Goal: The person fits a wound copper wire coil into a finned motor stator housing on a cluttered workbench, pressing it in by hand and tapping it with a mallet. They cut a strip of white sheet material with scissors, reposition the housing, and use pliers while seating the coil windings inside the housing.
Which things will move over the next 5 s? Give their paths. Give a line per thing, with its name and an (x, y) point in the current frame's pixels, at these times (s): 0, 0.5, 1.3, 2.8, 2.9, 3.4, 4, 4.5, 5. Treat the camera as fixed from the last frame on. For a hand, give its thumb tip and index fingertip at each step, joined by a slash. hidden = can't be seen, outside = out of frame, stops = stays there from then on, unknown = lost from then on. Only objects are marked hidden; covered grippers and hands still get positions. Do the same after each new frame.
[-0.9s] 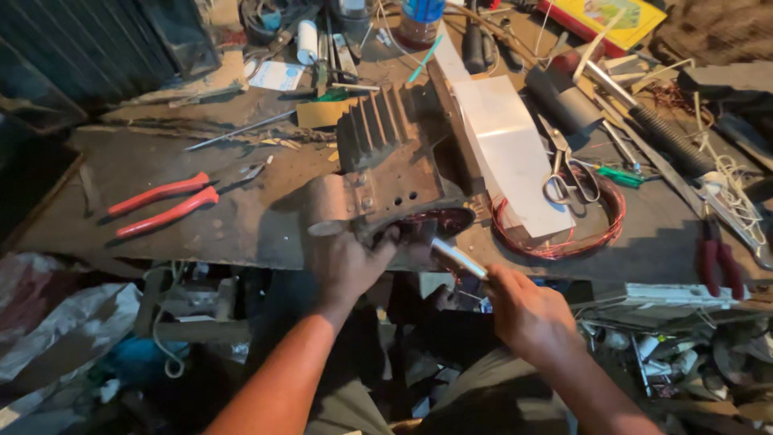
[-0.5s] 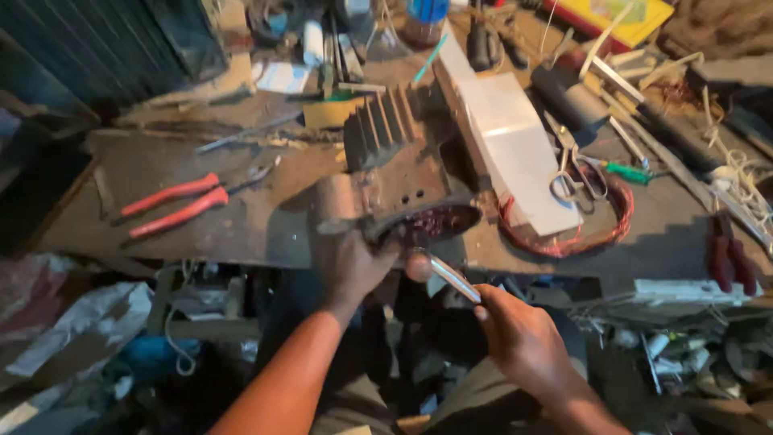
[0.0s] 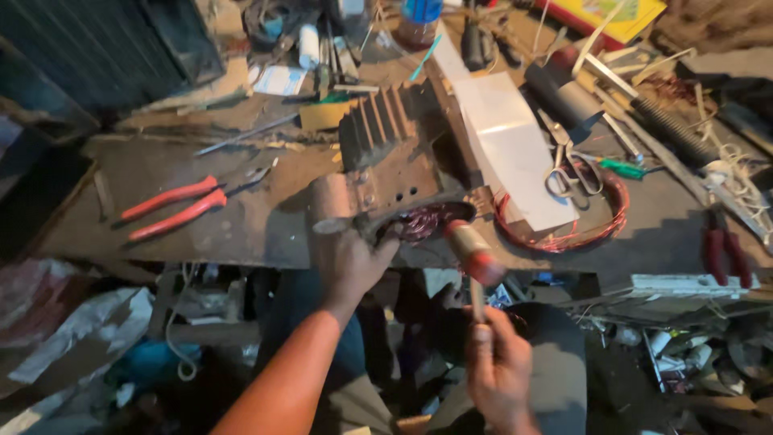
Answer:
finned motor stator housing with copper windings: (402, 162) (403, 161) (400, 163) (396, 158) (393, 159) (395, 159) (418, 169) (412, 164) (398, 165)
red-faced mallet with metal shaft: (477, 300) (462, 294) (428, 288) (424, 287) (424, 288) (429, 288) (671, 236) (668, 247) (668, 247)
left hand: (399, 228)/(377, 224) (388, 244)/(372, 225) (376, 245)/(366, 218) (370, 237)/(354, 214) (370, 239)/(356, 213) (373, 233)/(356, 210) (378, 156)/(359, 118) (409, 132)/(378, 87) (346, 153)/(326, 107)
right hand: (476, 320)/(464, 309) (459, 314)/(439, 312) (431, 295)/(407, 304) (419, 301)/(408, 321) (411, 299)/(402, 319) (424, 295)/(421, 311) (671, 259)/(703, 232) (499, 259)/(492, 239) (393, 253)/(404, 257)

